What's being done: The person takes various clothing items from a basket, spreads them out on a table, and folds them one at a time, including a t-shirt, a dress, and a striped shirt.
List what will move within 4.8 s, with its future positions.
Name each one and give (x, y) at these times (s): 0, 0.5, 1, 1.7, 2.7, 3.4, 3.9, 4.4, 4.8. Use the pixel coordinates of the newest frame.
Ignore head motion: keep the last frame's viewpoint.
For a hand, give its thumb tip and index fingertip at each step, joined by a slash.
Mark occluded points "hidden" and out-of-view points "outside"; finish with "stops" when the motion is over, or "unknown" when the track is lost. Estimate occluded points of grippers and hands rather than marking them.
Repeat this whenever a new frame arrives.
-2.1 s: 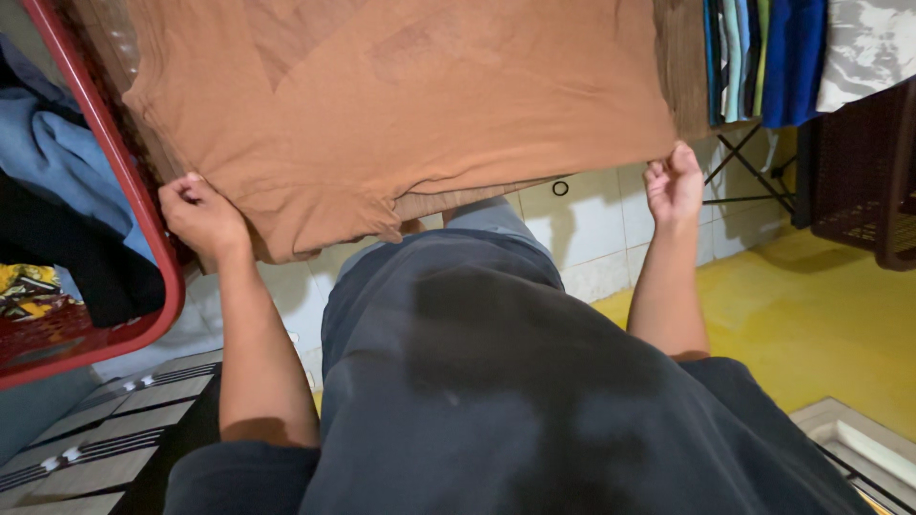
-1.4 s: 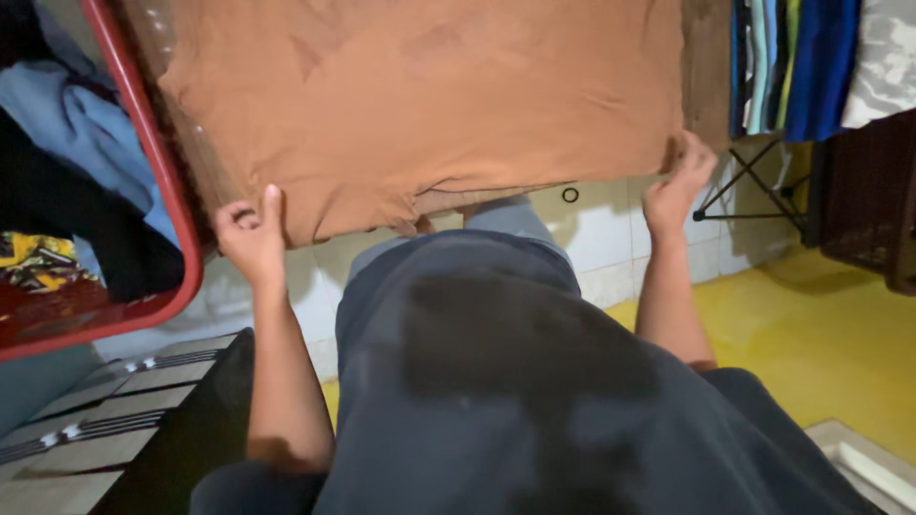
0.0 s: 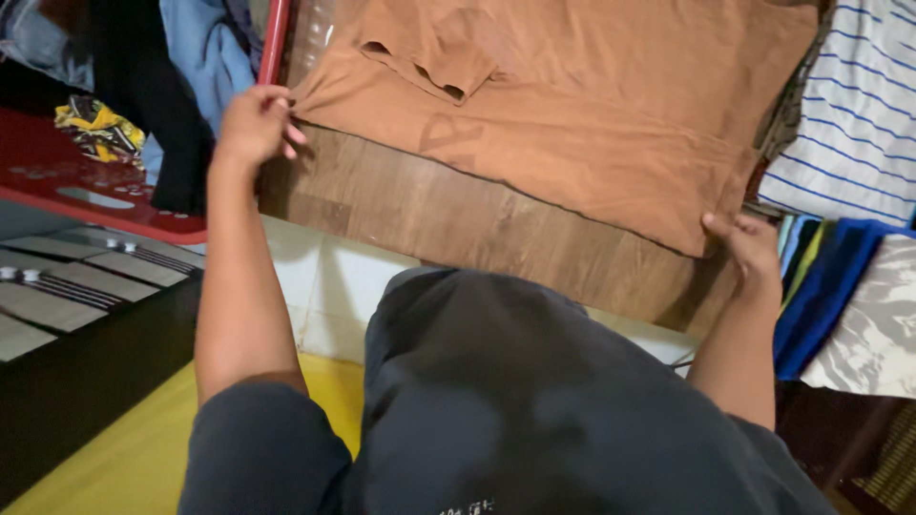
tan-brown t-shirt: (558, 100) (559, 112) (532, 144) (541, 126) (490, 101) (548, 123) (561, 124) (558, 117) (568, 108)
left hand: (283, 96)/(289, 94) (311, 113)/(313, 128) (313, 181)/(312, 191) (320, 204)/(309, 194) (320, 195)/(306, 200) (368, 178)/(349, 163) (497, 33)/(483, 26) outside (442, 126)/(453, 104)
right hand: (707, 220)/(712, 217) (698, 240)/(706, 247) (696, 263)/(697, 268) (455, 170)/(446, 167) (420, 28)/outside (535, 177)/(534, 171) (677, 92)/(678, 85) (716, 74)/(733, 57) (551, 69)/(548, 63)

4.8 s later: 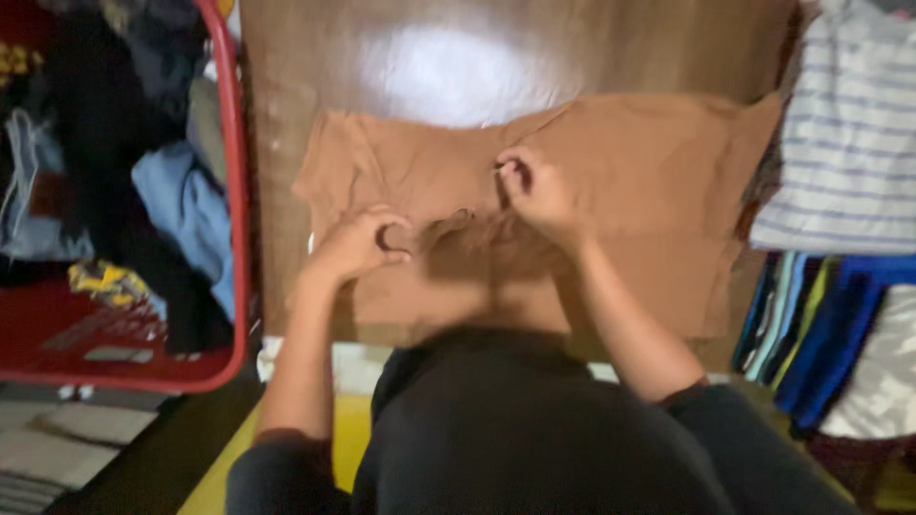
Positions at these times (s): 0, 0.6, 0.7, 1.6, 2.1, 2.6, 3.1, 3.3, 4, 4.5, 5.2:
tan-brown t-shirt: (530, 215) (532, 238) (527, 242) (524, 249) (514, 247) (505, 248) (509, 233) (520, 212) (515, 194) (531, 187) (501, 262)
left hand: (400, 255)/(407, 231) (456, 239)/(439, 220) (433, 233)/(427, 228) (412, 268)/(390, 241) (430, 269)/(411, 234) (443, 273)/(424, 236) (376, 241)/(364, 197) (369, 115)/(350, 75) (361, 101)/(328, 65) outside (315, 277)/(317, 264)
right hand: (507, 174)/(503, 165) (488, 226)/(492, 212) (504, 216)/(505, 206) (515, 246)/(537, 224) (445, 303)/(427, 286) (432, 269)/(425, 246) (525, 235)/(518, 224) (686, 131)/(693, 110) (720, 125)/(741, 80) (736, 146)/(740, 144) (704, 294)/(711, 296)

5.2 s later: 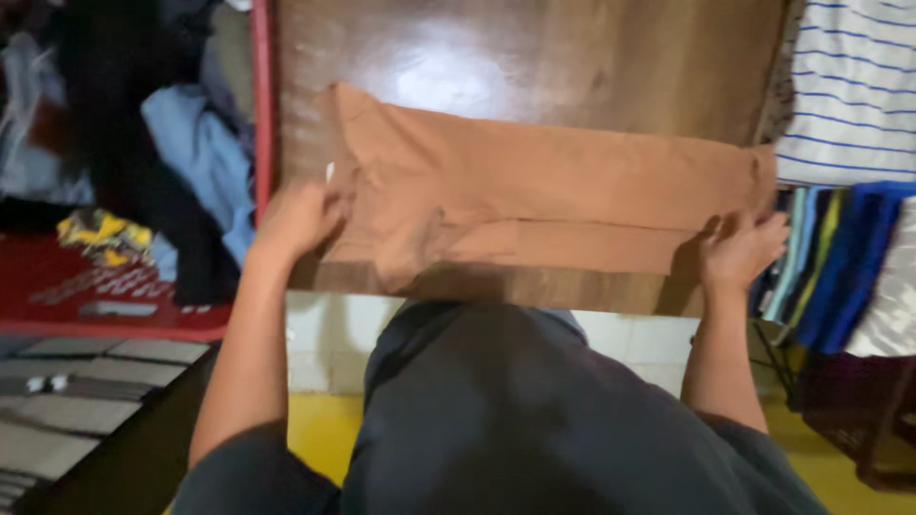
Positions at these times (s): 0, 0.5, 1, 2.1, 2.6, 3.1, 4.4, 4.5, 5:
tan-brown t-shirt: (530, 197) (507, 216) (515, 203) (522, 215) (525, 207) (534, 212) (543, 211) (542, 212) (565, 212)
left hand: (341, 210)/(341, 200) (325, 109)/(317, 81) (335, 78)/(332, 78) (346, 107)/(359, 147) (366, 124)/(355, 125) (470, 198)/(478, 196) (485, 212)/(497, 176) (498, 224)/(502, 177) (562, 213)/(571, 172)
right hand: (719, 229)/(726, 229) (446, 261)/(416, 217) (402, 328)/(391, 301) (519, 221)/(506, 225) (528, 150)/(530, 144) (514, 251)/(515, 263) (518, 274)/(520, 274) (524, 265)/(528, 271) (582, 250)/(590, 227)

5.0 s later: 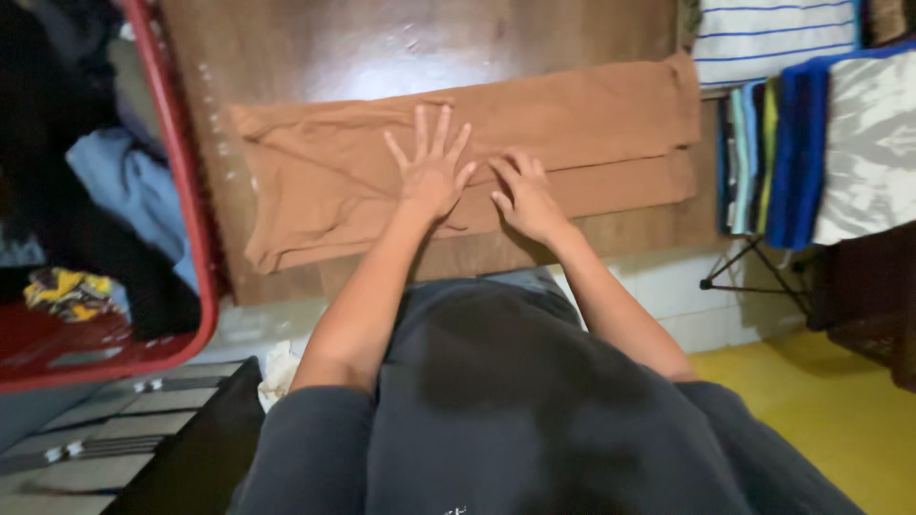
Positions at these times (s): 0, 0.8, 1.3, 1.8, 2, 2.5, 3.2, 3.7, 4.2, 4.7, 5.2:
tan-brown t-shirt: (472, 160) (503, 149) (505, 158) (500, 154) (514, 145) (394, 134) (342, 160) (341, 157) (311, 151) (517, 182) outside
left hand: (473, 164)/(471, 122) (588, 131)/(600, 94) (678, 174)/(650, 152) (667, 163)/(665, 143) (567, 103)/(595, 99) (354, 125)/(406, 97) (267, 136)/(249, 121) (312, 143)/(298, 98) (284, 111)/(368, 139) (461, 76)/(518, 86) outside
right hand: (495, 193)/(496, 167) (697, 84)/(696, 85) (743, 110)/(741, 118) (682, 145)/(702, 148) (684, 136)/(694, 112) (438, 173)/(424, 124) (329, 196)/(317, 150) (418, 159)/(431, 117) (377, 217)/(382, 194) (578, 231)/(564, 201) outside

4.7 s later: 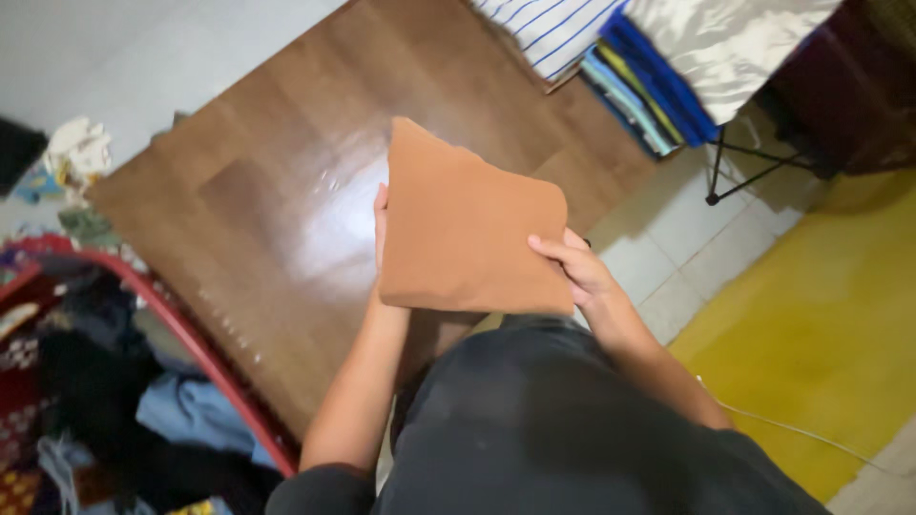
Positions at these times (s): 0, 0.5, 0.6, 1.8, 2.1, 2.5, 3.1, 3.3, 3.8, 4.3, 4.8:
tan-brown t-shirt: (469, 229) outside outside outside outside outside outside stops
yellow floral dress: (200, 508) (200, 508) (200, 508) (200, 508) (200, 508) (200, 508) (200, 508) (200, 508) (235, 486) (273, 438) (216, 436)
left hand: (381, 182)/(428, 161) outside outside outside outside outside (491, 202)/(481, 197) (437, 268)/(424, 263) (227, 495)/outside (265, 437)/(256, 438) (211, 513)/(135, 484)
right hand: (543, 235)/(521, 217) outside outside (854, 55)/(844, 67) (821, 80)/(822, 87) (770, 116)/(769, 123) (536, 179)/(527, 163) (475, 254)/(460, 239) (306, 448)/(304, 440) (255, 417)/(267, 421) (208, 473)/(188, 472)

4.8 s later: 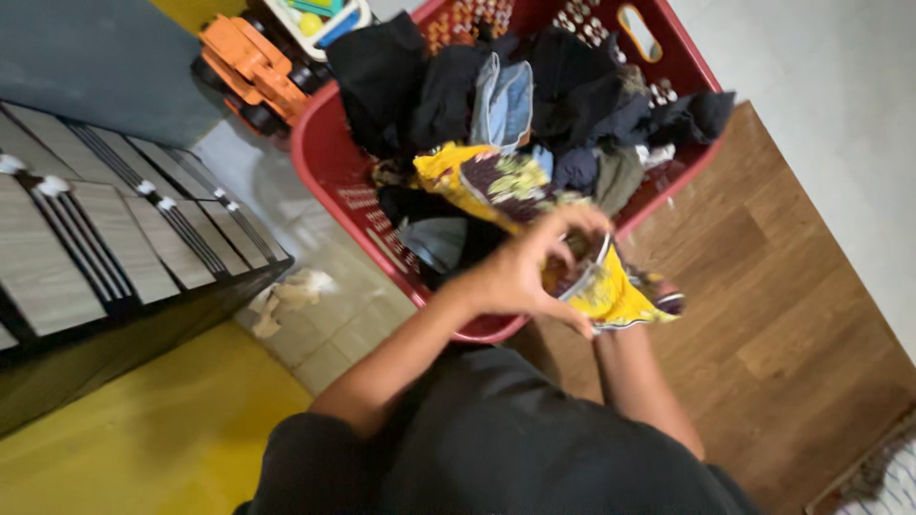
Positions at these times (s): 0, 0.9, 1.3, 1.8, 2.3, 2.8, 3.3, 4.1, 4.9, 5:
yellow floral dress: (551, 236) (790, 465) (765, 438) (757, 441) (788, 465) (817, 463) (842, 411) (738, 358) (808, 405) (846, 427)
left hand: (584, 330)/(599, 230) (868, 487)/(876, 480) (753, 417)/(771, 368) (752, 415)/(780, 384) (748, 426)/(762, 405) outside outside (645, 255)/(629, 242) (758, 378)/(797, 371) (808, 386)/(855, 385)
right hand: (589, 293)/(558, 245) outside outside outside outside outside/(867, 513) (725, 403)/(722, 378) (845, 503)/(846, 511) outside outside

